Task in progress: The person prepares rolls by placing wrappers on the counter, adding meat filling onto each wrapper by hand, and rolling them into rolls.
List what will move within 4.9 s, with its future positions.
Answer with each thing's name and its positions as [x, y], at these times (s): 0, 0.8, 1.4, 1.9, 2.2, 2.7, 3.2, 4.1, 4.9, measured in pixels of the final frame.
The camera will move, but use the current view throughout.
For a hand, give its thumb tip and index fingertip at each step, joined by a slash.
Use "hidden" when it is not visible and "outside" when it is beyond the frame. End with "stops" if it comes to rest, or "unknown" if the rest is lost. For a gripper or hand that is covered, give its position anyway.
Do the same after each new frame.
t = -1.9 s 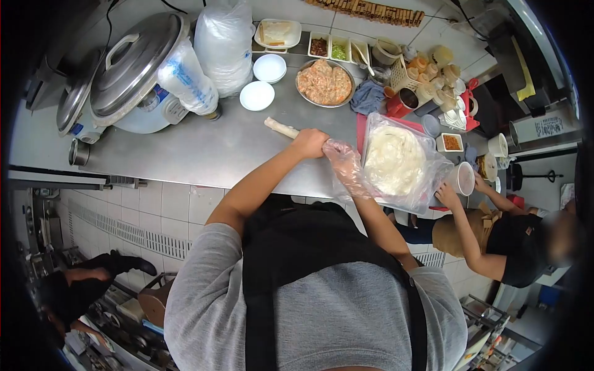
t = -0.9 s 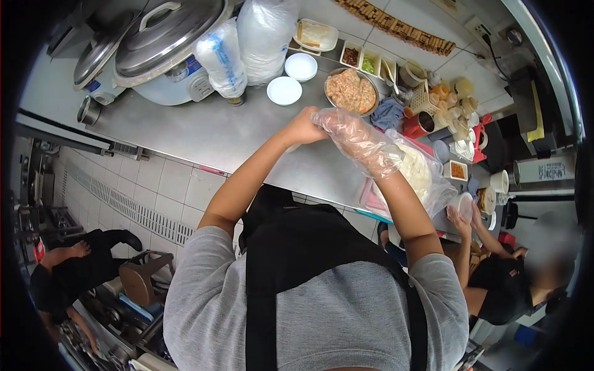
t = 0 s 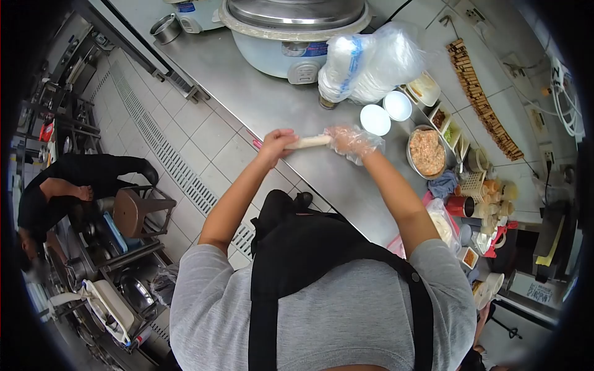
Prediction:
long rolled spring roll: [311, 142] [321, 129] [315, 133] stops
thin round wrapper: hidden hidden hidden [433, 242] [432, 242] [459, 275] [387, 206] [378, 200] [377, 203]
portion of minced meat filling: hidden hidden hidden hidden hidden hidden hidden [422, 157] [390, 179]
left hand: [298, 133]/[294, 131] [310, 142]/[307, 120] [431, 276]/[437, 279] [423, 273]/[430, 267] [426, 271]/[430, 264] [478, 265]/[477, 269] [382, 179]/[380, 176] [360, 178]/[370, 165] [360, 178]/[374, 165]
right hand: [331, 142]/[329, 136] [348, 152]/[354, 128] [406, 277]/[403, 280] [426, 302]/[425, 299] [418, 295]/[420, 290] [452, 290]/[447, 287] [411, 220]/[403, 217] [406, 164]/[417, 155] [389, 182]/[392, 174]

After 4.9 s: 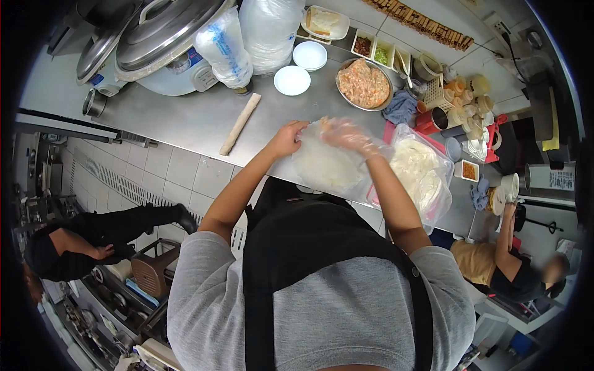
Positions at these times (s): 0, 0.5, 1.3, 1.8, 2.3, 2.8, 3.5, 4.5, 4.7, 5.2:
portion of minced meat filling: [327, 129] [313, 145] [309, 142] [308, 145] [313, 147] [309, 145] [313, 150] [318, 151] [314, 149] [307, 146]
left hand: [300, 142]/[308, 123] [294, 149]/[300, 132] [294, 145]/[297, 118] [300, 151]/[297, 111] [301, 147]/[308, 118] [303, 152]/[308, 139] [305, 156]/[314, 143] [308, 154]/[317, 130] [303, 149]/[307, 129] [303, 151]/[306, 123]
right hand: [324, 132]/[327, 123] [325, 136]/[328, 139] [305, 142]/[306, 140] [303, 153]/[314, 123] [312, 155]/[326, 126] [307, 150]/[309, 125] [318, 153]/[326, 131] [324, 162]/[330, 136] [317, 152]/[324, 126] [305, 151]/[308, 124]

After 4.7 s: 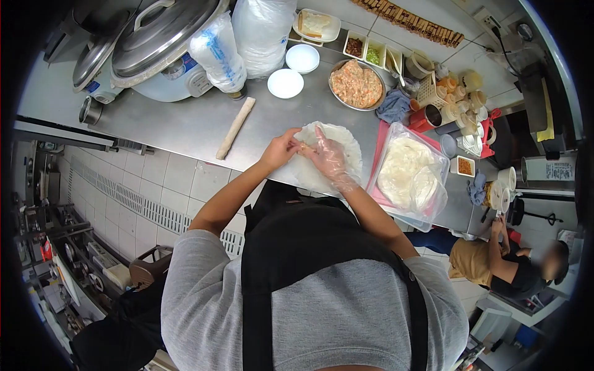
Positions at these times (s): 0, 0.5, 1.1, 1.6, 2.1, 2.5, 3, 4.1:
left hand: [298, 151]/[301, 130] [298, 153]/[300, 125] [304, 155]/[313, 130] [301, 151]/[307, 125] [292, 148]/[290, 124] [300, 157]/[305, 126] [303, 158]/[314, 133] [312, 162]/[317, 151]
right hand: [312, 154]/[319, 127] [301, 153]/[302, 125] [313, 159]/[322, 131] [308, 152]/[314, 128] [301, 150]/[309, 122] [307, 158]/[311, 134] [325, 164]/[329, 137] [320, 163]/[326, 137]

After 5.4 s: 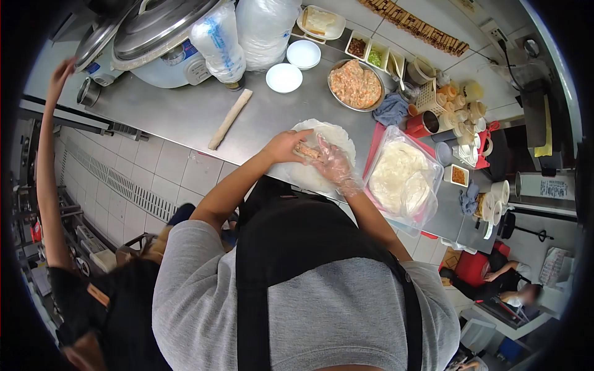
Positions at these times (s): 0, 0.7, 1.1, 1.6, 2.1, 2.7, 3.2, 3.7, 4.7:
thin round wrapper: [319, 154] [307, 145] stops
portion of minced meat filling: [307, 150] [301, 143] stops
left hand: [302, 157]/[310, 126] [296, 126]/[296, 118] [301, 144]/[304, 139] [285, 150]/[301, 119] [285, 157]/[301, 116] [300, 153]/[313, 128] [289, 157]/[303, 116] [288, 158]/[303, 114] [301, 152]/[313, 122]
right hand: [313, 164]/[320, 134] [307, 151]/[315, 125] [309, 148]/[316, 123] [300, 146]/[307, 118] [305, 156]/[313, 130] [315, 157]/[326, 130] [300, 143]/[311, 117] [314, 158]/[321, 133] [311, 149]/[315, 128]

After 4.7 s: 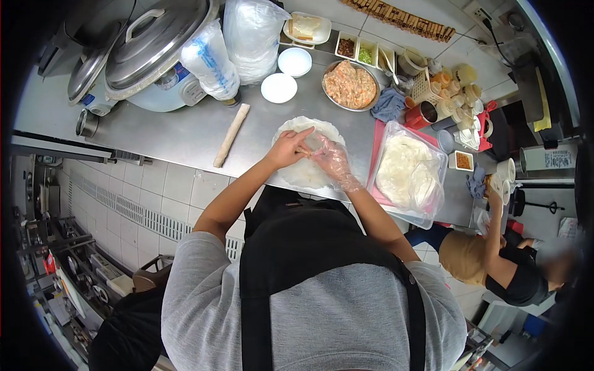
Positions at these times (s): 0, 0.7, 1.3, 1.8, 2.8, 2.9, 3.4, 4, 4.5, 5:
left hand: [305, 159]/[313, 128] [297, 167]/[310, 124] [319, 167]/[330, 149] [307, 176]/[318, 135] [325, 172]/[335, 151] [322, 174]/[332, 144] [312, 177]/[320, 142] [328, 166]/[334, 145] [302, 185]/[307, 174] [304, 189]/[308, 176]
right hand: [315, 155]/[316, 135] [320, 166]/[326, 142] [329, 163]/[340, 139] [320, 167]/[327, 140] [335, 168]/[348, 143] [335, 168]/[349, 142] [333, 171]/[346, 147] [343, 169]/[358, 145] [325, 163]/[336, 138] [337, 171]/[342, 149]

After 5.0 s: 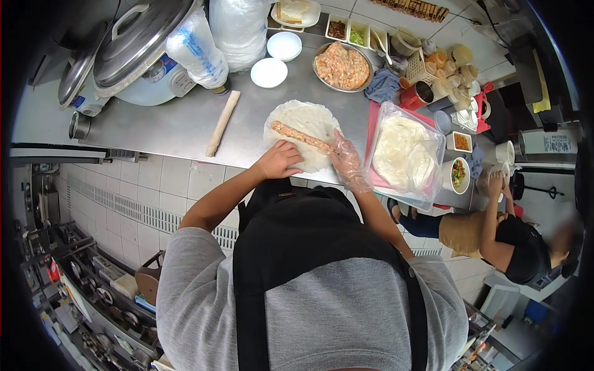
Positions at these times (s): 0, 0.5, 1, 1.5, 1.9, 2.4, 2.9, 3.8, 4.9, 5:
left hand: [299, 173]/[302, 160] [322, 148]/[329, 140] [329, 155]/[336, 147] [322, 154]/[335, 131] [330, 153]/[345, 139] [331, 154]/[345, 133] [329, 151]/[331, 145] [325, 144]/[328, 134] [289, 147]/[292, 134] [297, 141]/[304, 125]
right hand: [332, 154]/[337, 131] [336, 155]/[347, 137] [335, 150]/[350, 130] [328, 155]/[337, 134] [337, 157]/[343, 145] [353, 117]/[364, 117] [349, 109]/[351, 100] [374, 93]/[375, 91] [330, 153]/[332, 134] [330, 153]/[334, 133]

